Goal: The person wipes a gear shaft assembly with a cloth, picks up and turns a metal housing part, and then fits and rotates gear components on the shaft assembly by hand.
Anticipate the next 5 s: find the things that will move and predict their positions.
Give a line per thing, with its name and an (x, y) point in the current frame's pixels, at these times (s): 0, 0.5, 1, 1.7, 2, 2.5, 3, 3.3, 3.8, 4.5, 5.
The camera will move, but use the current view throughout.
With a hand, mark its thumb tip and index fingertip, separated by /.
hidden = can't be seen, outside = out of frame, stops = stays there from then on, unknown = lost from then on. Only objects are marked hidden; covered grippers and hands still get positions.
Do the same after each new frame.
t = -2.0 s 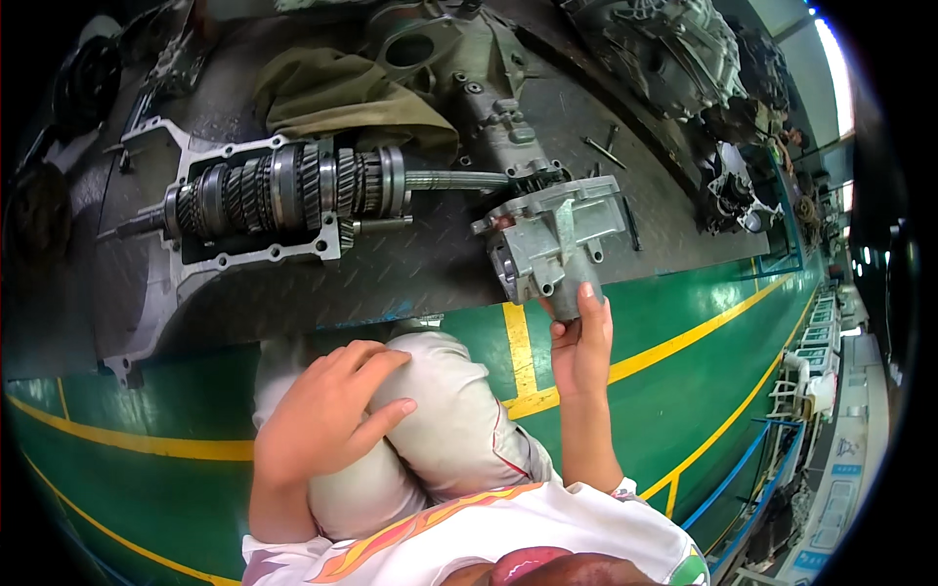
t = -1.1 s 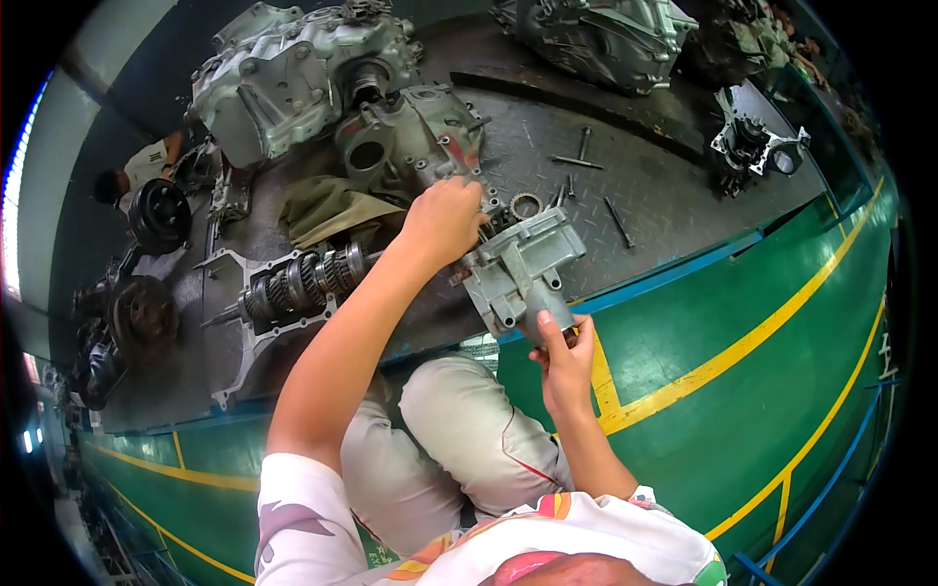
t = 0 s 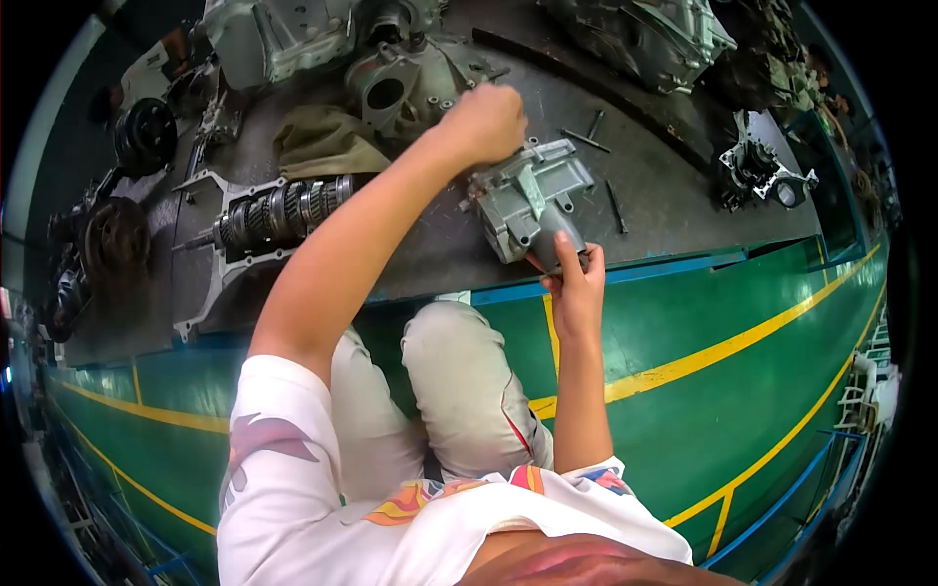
small silver metal housing: (533, 202) (566, 197) (588, 189) (676, 166) (675, 172) (664, 175) (647, 179) stops
gear shaft assembly in half casing: (290, 211) (290, 211) (290, 211) (290, 211) (290, 211) (290, 211) (265, 219) (314, 197) (299, 215) (283, 218) (286, 215)
left hand: (523, 126)/(510, 122) (503, 213)/(495, 214) (476, 397)/(490, 380) (437, 419)/(460, 392) (438, 419)/(455, 388) (424, 390)/(440, 368) (322, 287)/(317, 241) (321, 198)/(312, 160) (329, 220)/(331, 180) (335, 218)/(326, 179) (334, 211)/(333, 173)
right hand: (562, 231)/(568, 242) (581, 232)/(580, 238) (626, 204)/(612, 203) (692, 139)/(706, 144) (682, 150)/(699, 142) (497, 178)/(479, 118) (304, 227)/(305, 193) (364, 210)/(370, 154) (366, 223)/(346, 177) (367, 221)/(346, 176) (361, 215)/(347, 178)

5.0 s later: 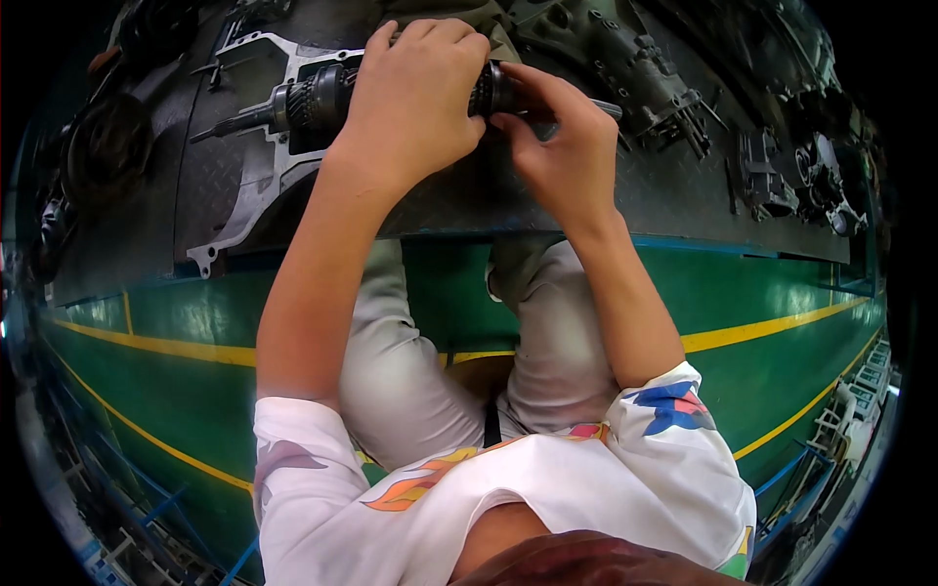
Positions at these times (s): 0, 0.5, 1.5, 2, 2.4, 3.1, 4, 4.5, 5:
gear shaft assembly in half casing: (396, 97) (439, 93) (418, 98) (430, 95) (428, 96) (408, 111) (380, 110) (377, 108) (391, 99)
left hand: (465, 105)/(479, 56) (451, 112)/(463, 54) (459, 100)/(467, 60) (460, 103)/(470, 66) (458, 110)/(459, 70) (462, 122)/(474, 85) (493, 137)/(497, 75) (500, 132)/(507, 68) (558, 131)/(554, 126)
right hand: (505, 119)/(505, 66) (498, 107)/(507, 66) (497, 103)/(513, 82) (505, 105)/(520, 97) (496, 116)/(510, 106) (495, 145)/(513, 143) (595, 114)/(598, 96) (584, 122)/(581, 119) (590, 121)/(588, 102)

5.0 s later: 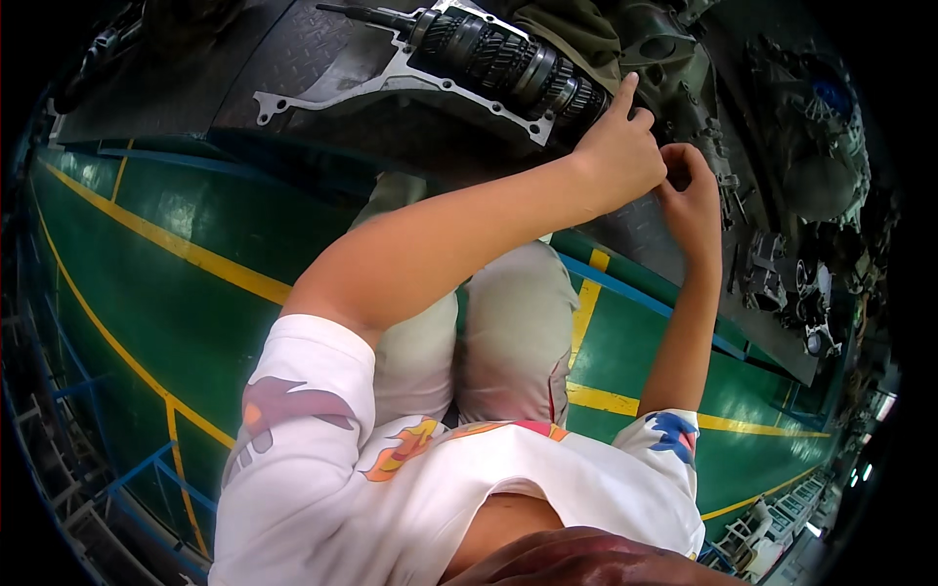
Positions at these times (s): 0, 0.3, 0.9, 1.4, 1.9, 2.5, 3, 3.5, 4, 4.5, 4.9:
gear shaft assembly in half casing: (513, 70) (517, 70) (521, 69) (522, 77) (525, 81) (527, 104) (519, 94) (510, 84) (499, 94) (498, 100) (500, 84)
left hand: (624, 163)/(622, 158) (637, 164)/(635, 161) (637, 178)/(639, 172) (644, 189)/(649, 177) (641, 217)/(637, 206) (609, 111)/(623, 79) (483, 82)/(519, 50) (635, 224)/(658, 215) (622, 222)/(632, 219) (611, 239)/(627, 233) (629, 206)/(641, 201)
right hand: (652, 167)/(656, 152) (660, 174)/(656, 170) (665, 179)/(669, 168) (675, 174)/(652, 182) (669, 200)/(658, 198) (671, 203)/(644, 221) (660, 203)/(641, 225) (646, 210)/(650, 199) (644, 222)/(636, 228) (640, 231)/(617, 238) (645, 206)/(634, 206)

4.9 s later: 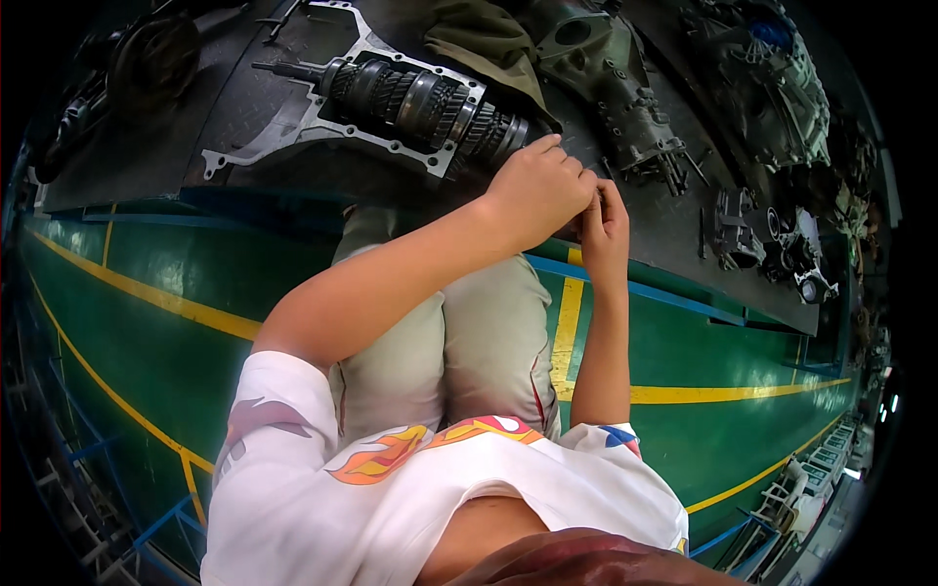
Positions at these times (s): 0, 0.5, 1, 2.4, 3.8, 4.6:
gear shaft assembly in half casing: (421, 105) (428, 94) (430, 86) (428, 93) stops
left hand: (567, 194)/(577, 185) (581, 162)/(584, 154) (585, 143)/(588, 137) (574, 152)/(581, 147) (362, 103)/(391, 52) (356, 96)/(377, 49)
right hand: (585, 189)/(576, 193) (588, 164)/(595, 151) (594, 153)/(601, 136) (585, 164)/(595, 151) stops

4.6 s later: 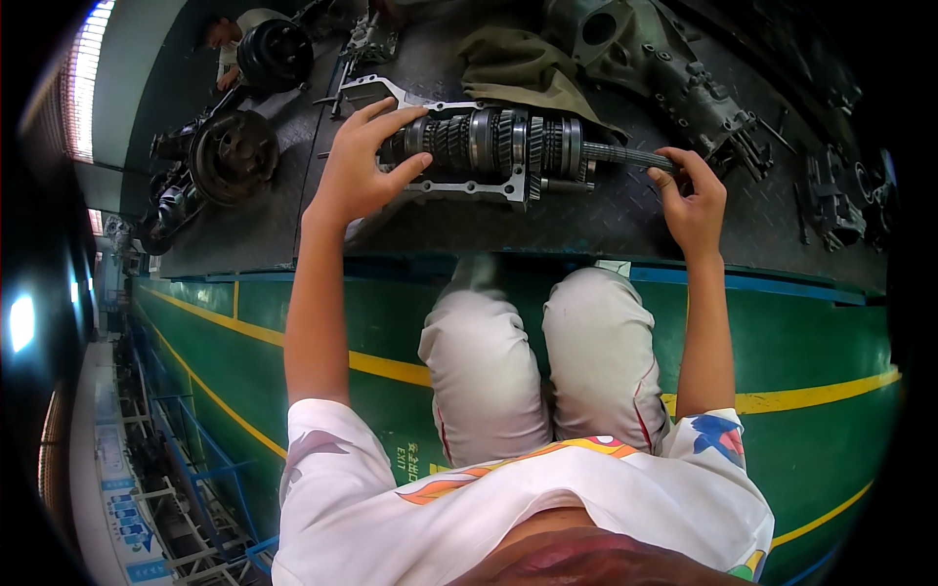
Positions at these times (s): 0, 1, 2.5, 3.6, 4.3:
gear shaft assembly in half casing: (479, 144) (480, 163) (490, 155) stops
left hand: (420, 160)/(421, 112) (628, 218)/(643, 194) (650, 220)/(650, 211) stops
right hand: (653, 168)/(663, 153) (658, 199)/(654, 222) (678, 211)/(677, 205) (683, 195)/(662, 218) (687, 190)/(669, 227)

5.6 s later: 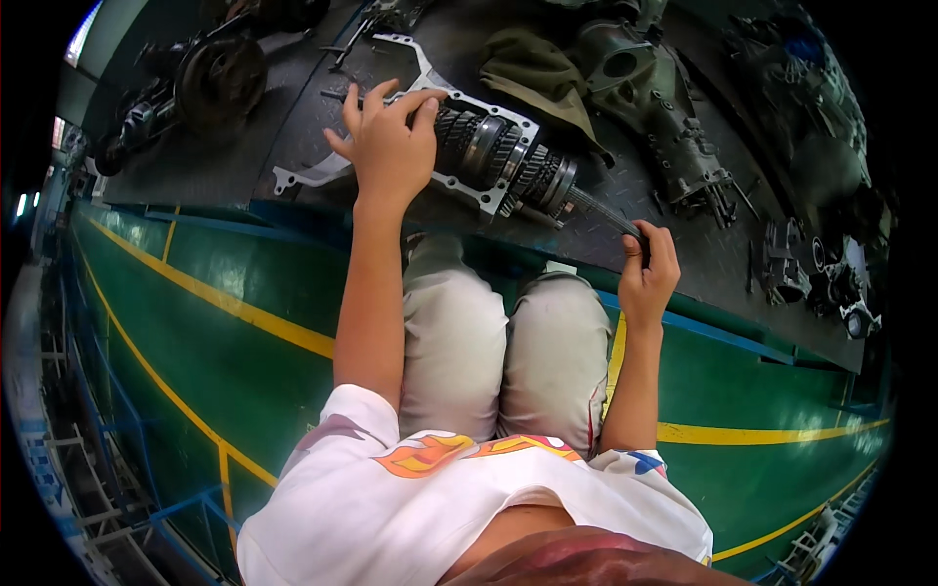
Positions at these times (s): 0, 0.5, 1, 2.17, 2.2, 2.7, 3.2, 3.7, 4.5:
gear shaft assembly in half casing: (487, 151) (487, 156) (496, 158) (501, 153) (500, 153) (502, 150) (520, 130) stops
left hand: (433, 107)/(438, 102) (436, 103)/(434, 100) (499, 168)/(511, 157) (592, 301)/(599, 294) (592, 299)/(598, 291) (585, 293)/(587, 284) (575, 277)/(578, 270) (569, 267)/(570, 234) (577, 284)/(582, 237)
right hand: (627, 234)/(636, 228) (626, 240)/(630, 242) (633, 243)/(632, 246) (645, 250)/(627, 274) (644, 251)/(627, 275) (642, 245)/(626, 260) (645, 210)/(647, 204) (658, 203)/(643, 226) (633, 214)/(641, 207)

